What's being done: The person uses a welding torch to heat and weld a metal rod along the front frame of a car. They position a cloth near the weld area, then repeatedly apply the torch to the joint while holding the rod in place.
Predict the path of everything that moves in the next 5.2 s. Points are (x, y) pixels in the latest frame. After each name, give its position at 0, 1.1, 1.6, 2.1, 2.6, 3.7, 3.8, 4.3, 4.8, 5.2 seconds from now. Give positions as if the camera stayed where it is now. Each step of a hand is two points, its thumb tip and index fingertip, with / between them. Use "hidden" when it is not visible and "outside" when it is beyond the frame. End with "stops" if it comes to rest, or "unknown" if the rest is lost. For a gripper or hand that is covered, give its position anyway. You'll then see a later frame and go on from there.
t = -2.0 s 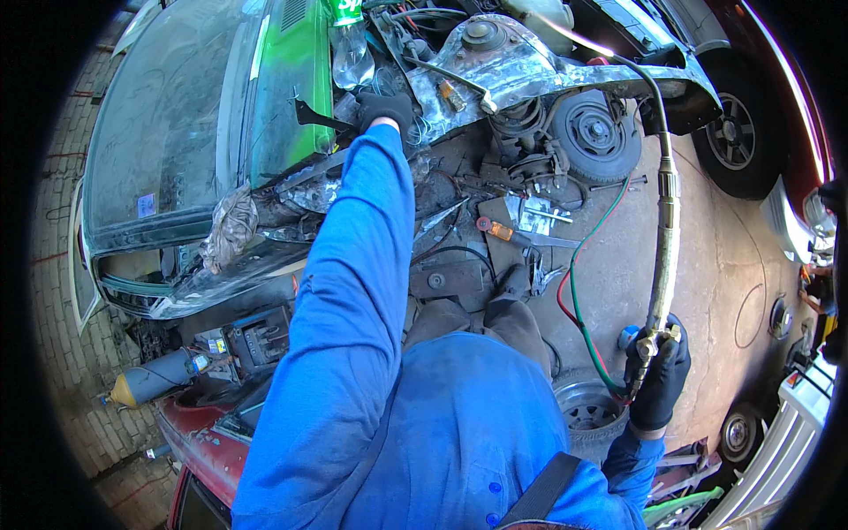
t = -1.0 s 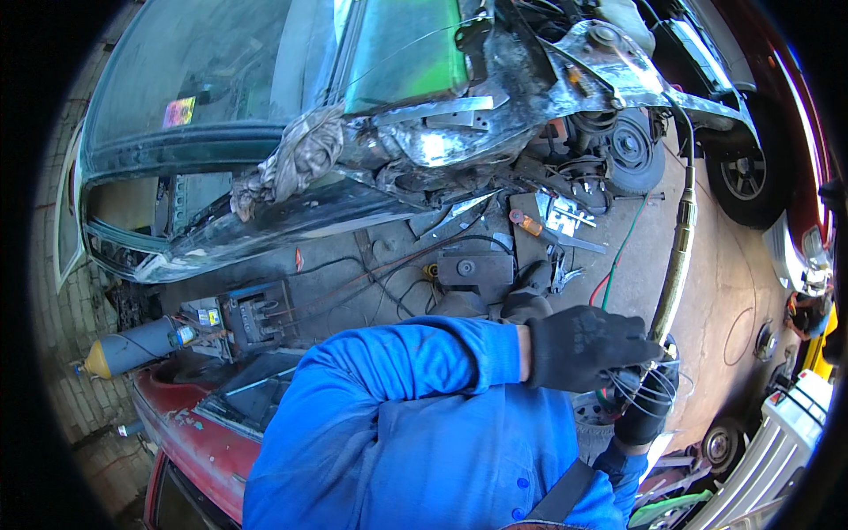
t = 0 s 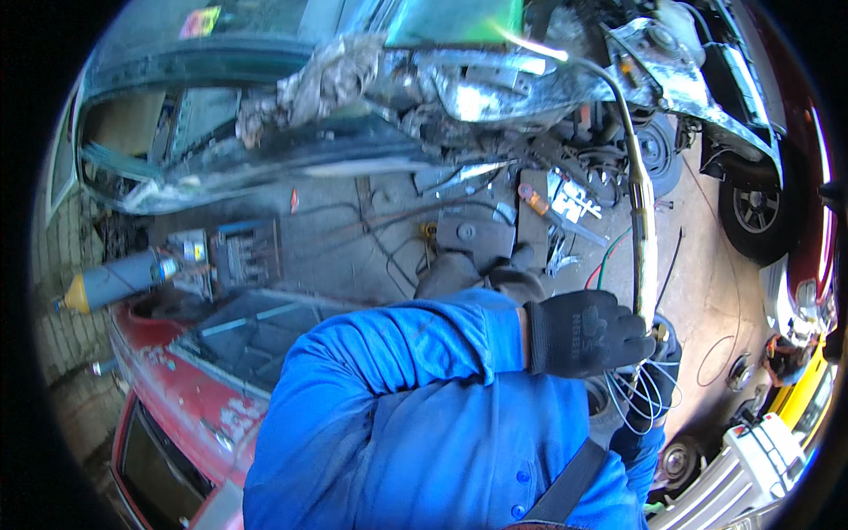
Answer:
brass gas welding torch: (643, 212) (574, 215) (569, 258) (582, 288) (589, 285) (593, 286) (595, 282) (630, 279) (604, 273) (590, 267)
looped metal filler rod: (641, 390) (589, 388) (521, 416) (513, 422) (526, 420) (533, 420) (539, 417) (590, 413) (539, 322) (390, 202)
left hand: (616, 359)/(648, 345) (566, 359)/(601, 342) (507, 386)/(541, 382) (510, 393)/(538, 394) (520, 394)/(553, 393) (522, 386)/(560, 391) (526, 384)/(563, 386) (575, 385)/(604, 382) (522, 353)/(557, 306) (397, 225)/(426, 226)
right hand: (660, 340)/(638, 323) (615, 338)/(598, 323) (557, 383)/(554, 363) (545, 399)/(538, 380) (558, 396)/(549, 375) (564, 394)/(552, 374) (565, 391)/(555, 373) (617, 382)/(607, 367) (559, 386)/(545, 369) (549, 378)/(539, 356)

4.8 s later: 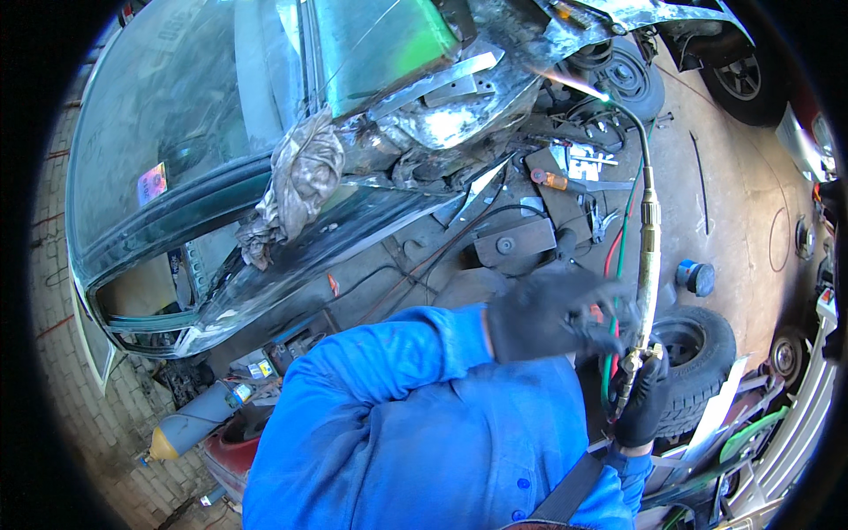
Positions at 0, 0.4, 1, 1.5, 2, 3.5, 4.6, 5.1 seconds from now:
brass gas welding torch: (651, 228) (635, 230) (717, 228) (742, 193) (738, 182) (737, 148) (729, 112) (731, 146)
looped metal filler rod: (612, 315) (419, 264) (471, 204) (502, 72) (531, 81) (534, 64) (713, 93) (646, 150)
left hand: (608, 353)/(623, 291) (437, 285)/(465, 269) (440, 236)/(434, 221) (475, 103)/(476, 76) (535, 111)/(507, 80) (550, 97)/(515, 64) (706, 137)/(702, 101) (646, 201)/(612, 194)
right hand: (654, 359)/(635, 347) (642, 358)/(624, 339) (695, 365)/(675, 338) (737, 329)/(715, 308) (750, 312)/(728, 291) (767, 266)/(742, 248) (764, 255)/(732, 235) (763, 289)/(734, 262)

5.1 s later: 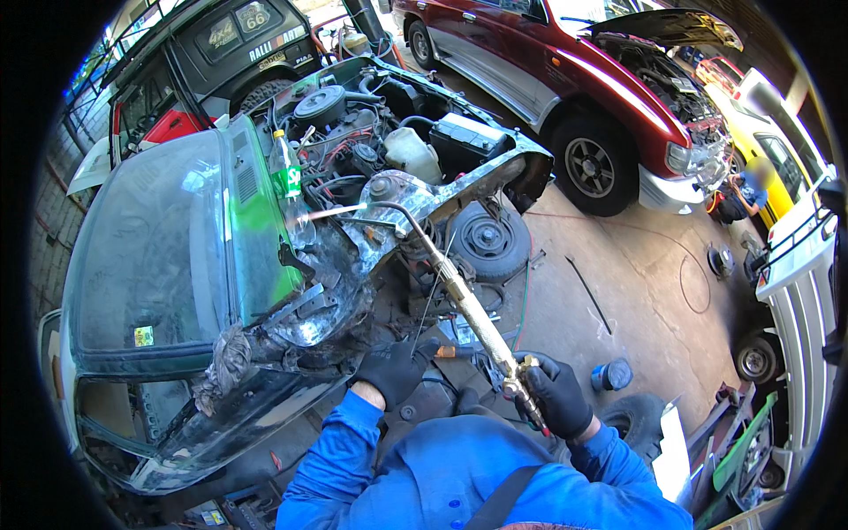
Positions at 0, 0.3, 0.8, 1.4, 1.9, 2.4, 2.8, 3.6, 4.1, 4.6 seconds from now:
brass gas welding torch: (457, 288) (460, 302) (472, 368) (460, 378) (413, 372) (354, 371) (341, 370) stops
looped metal filler rod: (424, 315) (399, 326) (340, 365) (324, 374) (275, 367) (264, 359) stops
left hand: (427, 350)/(411, 353) (409, 372)/(409, 360) (327, 414)/(350, 392) (319, 424)/(325, 398) (271, 413)/(265, 390) (259, 397)/(256, 377) stops
right hand: (529, 367)/(508, 361) (517, 397)/(505, 386) (499, 452)/(494, 441) (488, 457)/(485, 448) (443, 452)/(448, 440) (393, 451)/(393, 432) (380, 448)/(381, 430) (374, 447)/(376, 430) (373, 452)/(377, 433) (376, 454)/(380, 435)

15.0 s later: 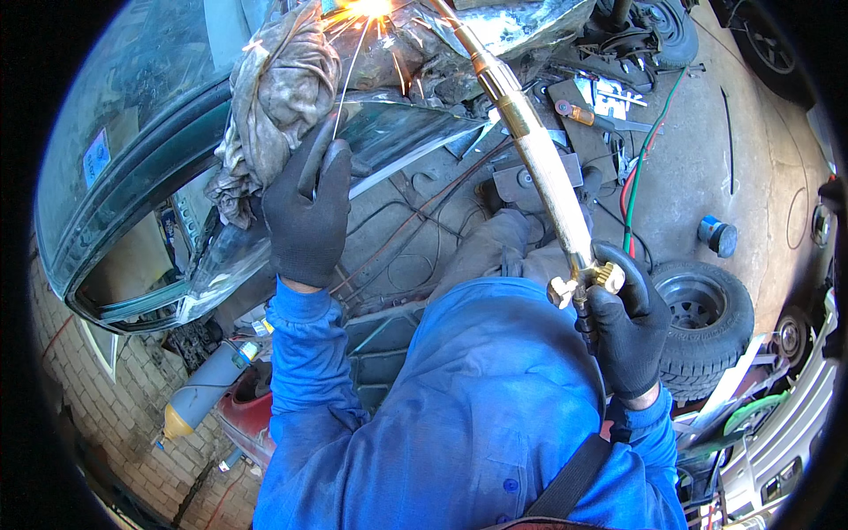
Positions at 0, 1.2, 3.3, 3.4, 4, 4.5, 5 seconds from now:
brass gas welding torch: (519, 117) (715, 123) (570, 84) stops
looped metal filler rod: (347, 79) (422, 118) (394, 87) stops
left hand: (341, 150)/(328, 120) (437, 213)/(425, 173) (415, 162)/(396, 136) (416, 163)/(396, 135) (411, 158)/(392, 132) stops
right hand: (591, 294)/(598, 250) (781, 298)/(778, 261) (688, 257)/(686, 208) stops

